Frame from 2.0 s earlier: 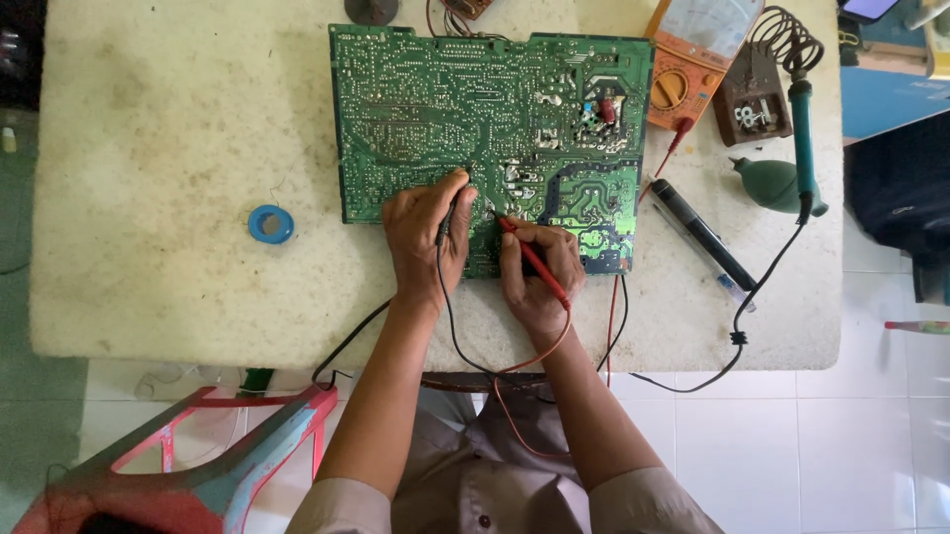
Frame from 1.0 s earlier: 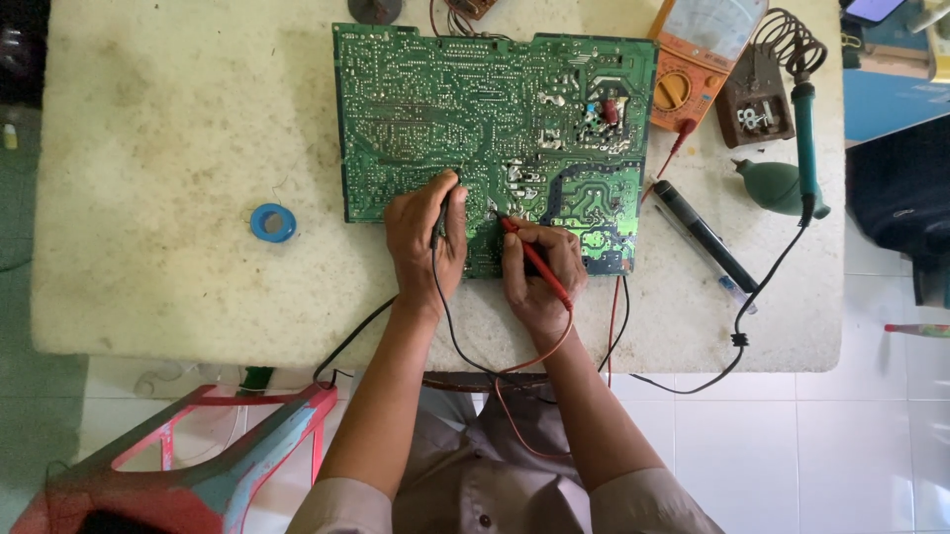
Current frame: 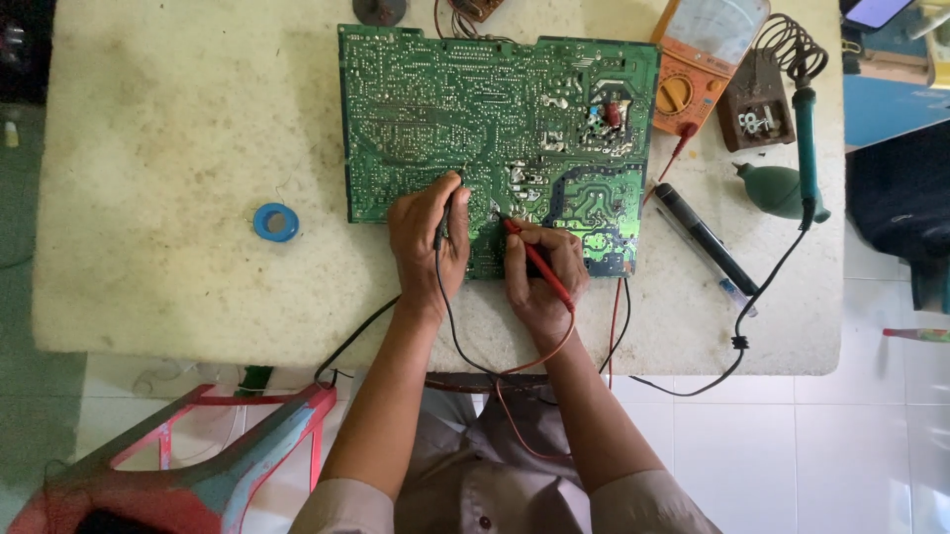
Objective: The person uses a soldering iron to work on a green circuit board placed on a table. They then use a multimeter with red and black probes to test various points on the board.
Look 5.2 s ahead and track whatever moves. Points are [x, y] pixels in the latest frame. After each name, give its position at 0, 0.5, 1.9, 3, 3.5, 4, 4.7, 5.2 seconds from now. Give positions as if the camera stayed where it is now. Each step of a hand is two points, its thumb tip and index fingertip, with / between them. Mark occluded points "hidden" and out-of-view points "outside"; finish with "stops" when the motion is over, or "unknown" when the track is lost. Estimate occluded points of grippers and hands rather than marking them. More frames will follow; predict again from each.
left hand: [467, 195]/[462, 178] [464, 191]/[455, 175] [452, 191]/[440, 174] stops

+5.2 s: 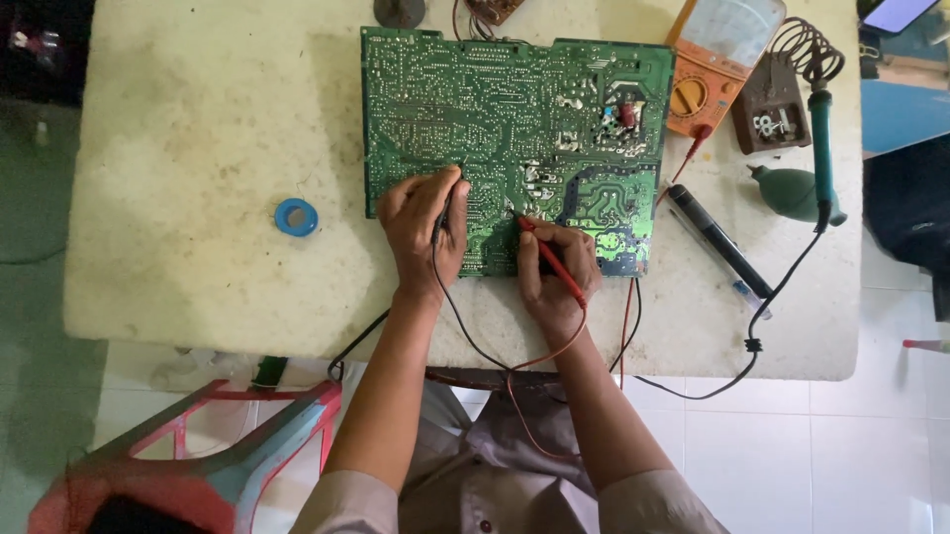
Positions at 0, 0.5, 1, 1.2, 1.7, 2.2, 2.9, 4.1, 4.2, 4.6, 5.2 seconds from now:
black multimeter probe: [444, 208] [443, 208] [445, 207] [445, 209] [445, 210] [377, 194] stops
left hand: [464, 184]/[458, 171] [463, 185]/[459, 172] [463, 185]/[457, 172] [465, 183]/[459, 169] [466, 184]/[458, 168] [395, 172]/[387, 157] stops

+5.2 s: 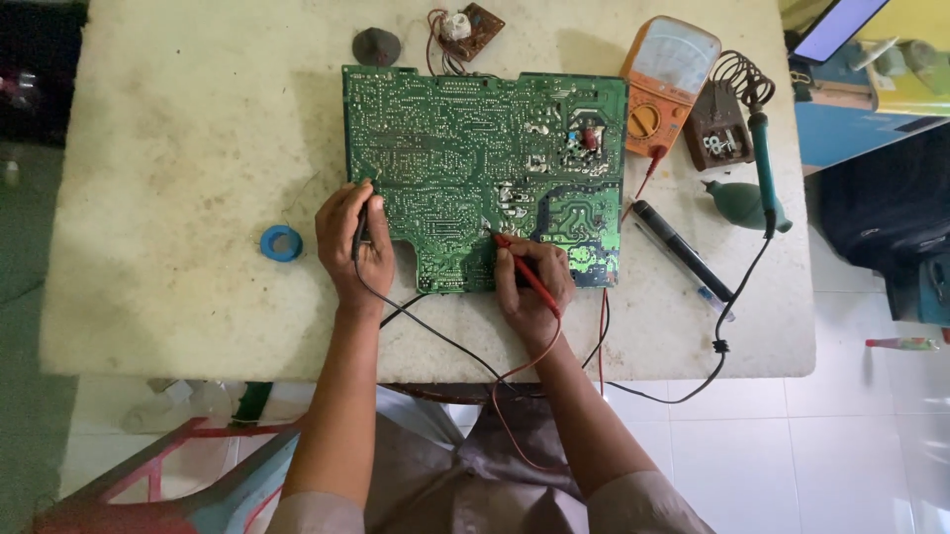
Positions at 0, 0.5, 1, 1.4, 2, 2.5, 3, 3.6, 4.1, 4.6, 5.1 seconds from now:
red multimeter probe: [528, 274] [525, 273] [529, 276] [556, 273] [579, 244] [575, 244] [575, 243] [574, 244] [574, 244] [581, 240] [586, 243]
right hand: [503, 251]/[509, 252] [501, 252]/[507, 254] [504, 258]/[511, 258] [538, 251]/[542, 249] [557, 221]/[564, 216] [555, 222]/[561, 217] [554, 220]/[560, 217] [555, 221]/[561, 218] [554, 221]/[561, 218] [564, 218]/[571, 214] [574, 221]/[580, 218]

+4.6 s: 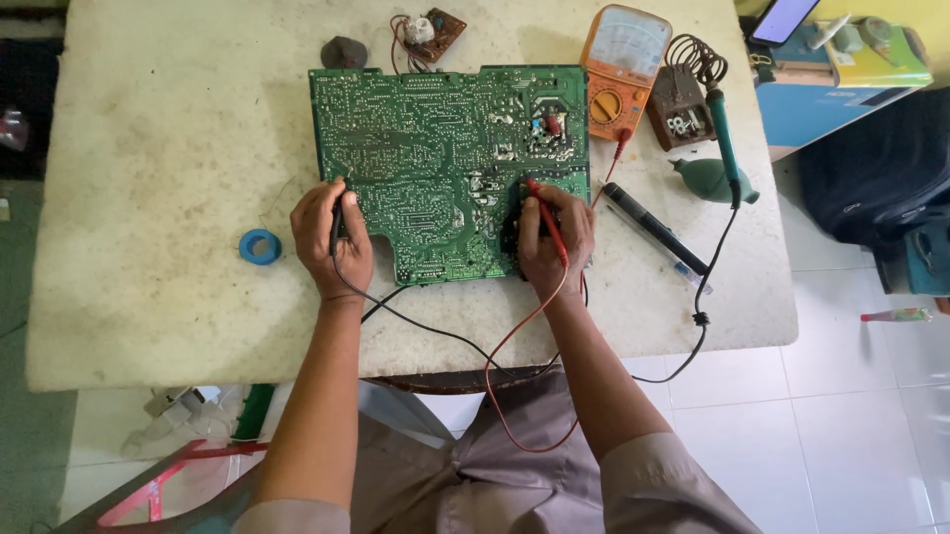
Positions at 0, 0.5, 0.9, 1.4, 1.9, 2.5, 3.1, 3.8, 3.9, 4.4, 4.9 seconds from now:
right hand: [531, 201]/[537, 196] [542, 204]/[547, 200] [545, 203]/[549, 201] stops

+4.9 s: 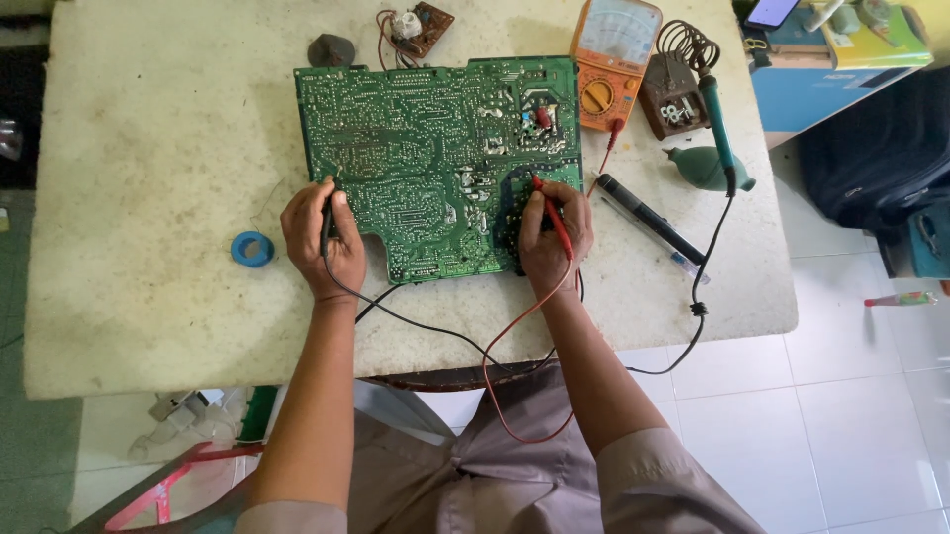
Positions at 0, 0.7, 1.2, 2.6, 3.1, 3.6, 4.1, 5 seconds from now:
red multimeter probe: [554, 217] [556, 217] [607, 194] [602, 201] [601, 200] stops
right hand: [541, 193]/[544, 191] [541, 193]/[546, 191] [587, 168]/[590, 166] [583, 178]/[585, 174] stops

